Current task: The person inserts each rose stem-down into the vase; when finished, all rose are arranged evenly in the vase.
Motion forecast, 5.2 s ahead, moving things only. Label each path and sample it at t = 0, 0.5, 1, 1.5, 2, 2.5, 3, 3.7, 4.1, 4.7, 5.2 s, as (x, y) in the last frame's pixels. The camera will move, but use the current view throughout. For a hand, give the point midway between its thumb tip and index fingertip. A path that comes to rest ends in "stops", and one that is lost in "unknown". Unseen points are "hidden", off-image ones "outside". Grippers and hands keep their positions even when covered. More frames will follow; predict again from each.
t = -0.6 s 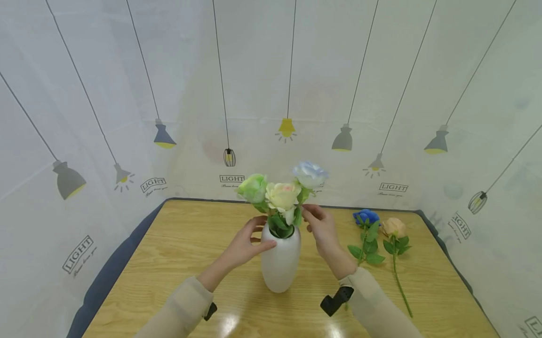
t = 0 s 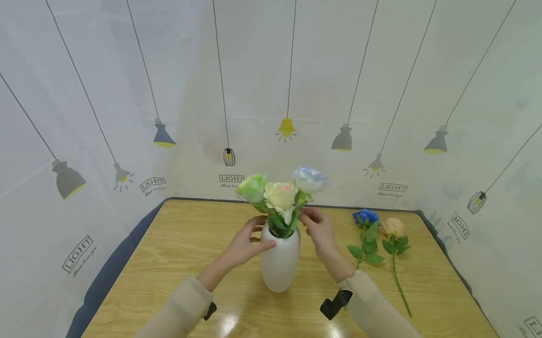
dark blue rose: (366, 220) (366, 220) (366, 220) (366, 220) (366, 220) (366, 220) (366, 220) (365, 219) (364, 220) (359, 219) (350, 206)
right hand: (296, 211) (294, 218) (294, 218) (314, 217) (340, 235) (358, 243) (361, 248) (353, 257) (353, 260) (354, 259) (349, 254)

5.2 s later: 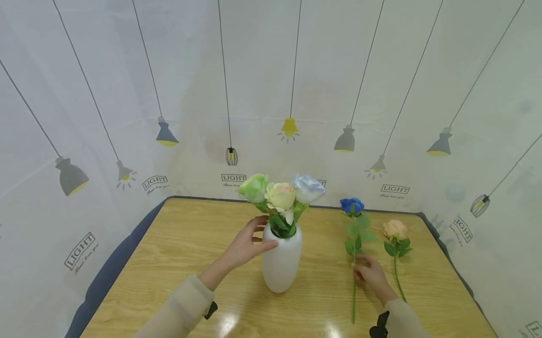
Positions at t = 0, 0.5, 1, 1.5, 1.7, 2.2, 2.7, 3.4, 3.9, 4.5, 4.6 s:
dark blue rose: (352, 207) (334, 190) (331, 172) (346, 153) (353, 149) (382, 151) (419, 139) (421, 125) (388, 143) (366, 158) (362, 162)
right hand: (351, 256) (340, 247) (332, 239) (331, 229) (328, 227) (329, 220) (337, 200) (332, 192) (315, 208) (303, 217) (301, 220)

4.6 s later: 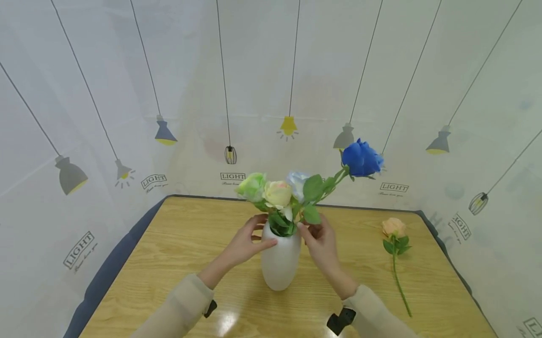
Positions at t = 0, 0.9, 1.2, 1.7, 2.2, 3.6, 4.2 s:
dark blue rose: (361, 161) (367, 189) (364, 186) (361, 178) (360, 176) (342, 170) (335, 181)
right hand: (300, 219) (296, 226) (295, 227) (299, 224) (302, 222) (322, 188) (314, 200)

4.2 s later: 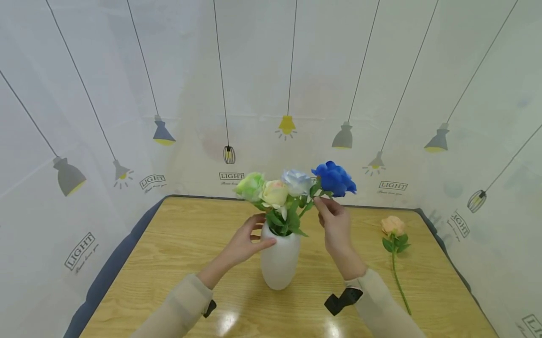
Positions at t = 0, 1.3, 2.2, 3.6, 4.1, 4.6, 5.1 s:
dark blue rose: (334, 179) (314, 201) (316, 214) (313, 207) stops
right hand: (313, 198) (301, 221) (299, 220) (339, 229) (361, 240) (379, 240) (390, 251)

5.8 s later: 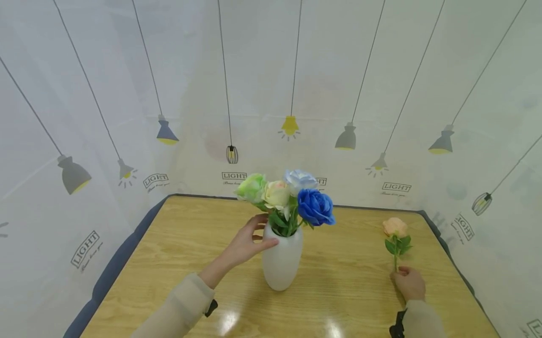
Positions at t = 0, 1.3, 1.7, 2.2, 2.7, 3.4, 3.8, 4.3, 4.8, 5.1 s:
peach rose: (395, 228) (379, 221) (361, 200) (344, 177) (332, 166) (294, 170) (257, 169) (238, 154) (224, 134) (235, 118)
right hand: (391, 265) (381, 258) (368, 246) (358, 232) (354, 229) (340, 233) (316, 230) (293, 226) (277, 210) (277, 198)

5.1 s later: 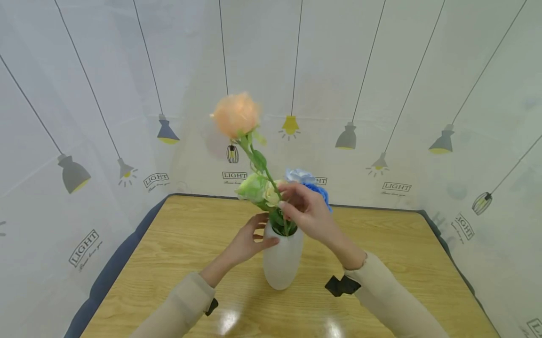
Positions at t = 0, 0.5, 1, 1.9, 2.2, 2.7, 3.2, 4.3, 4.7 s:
peach rose: (236, 116) (232, 122) (231, 143) (227, 181) (224, 185) (221, 193) (217, 197) (216, 199) (226, 198)
right hand: (278, 197) (275, 197) (276, 209) (281, 228) (282, 231) (281, 231) (268, 223) (244, 214) (252, 213)

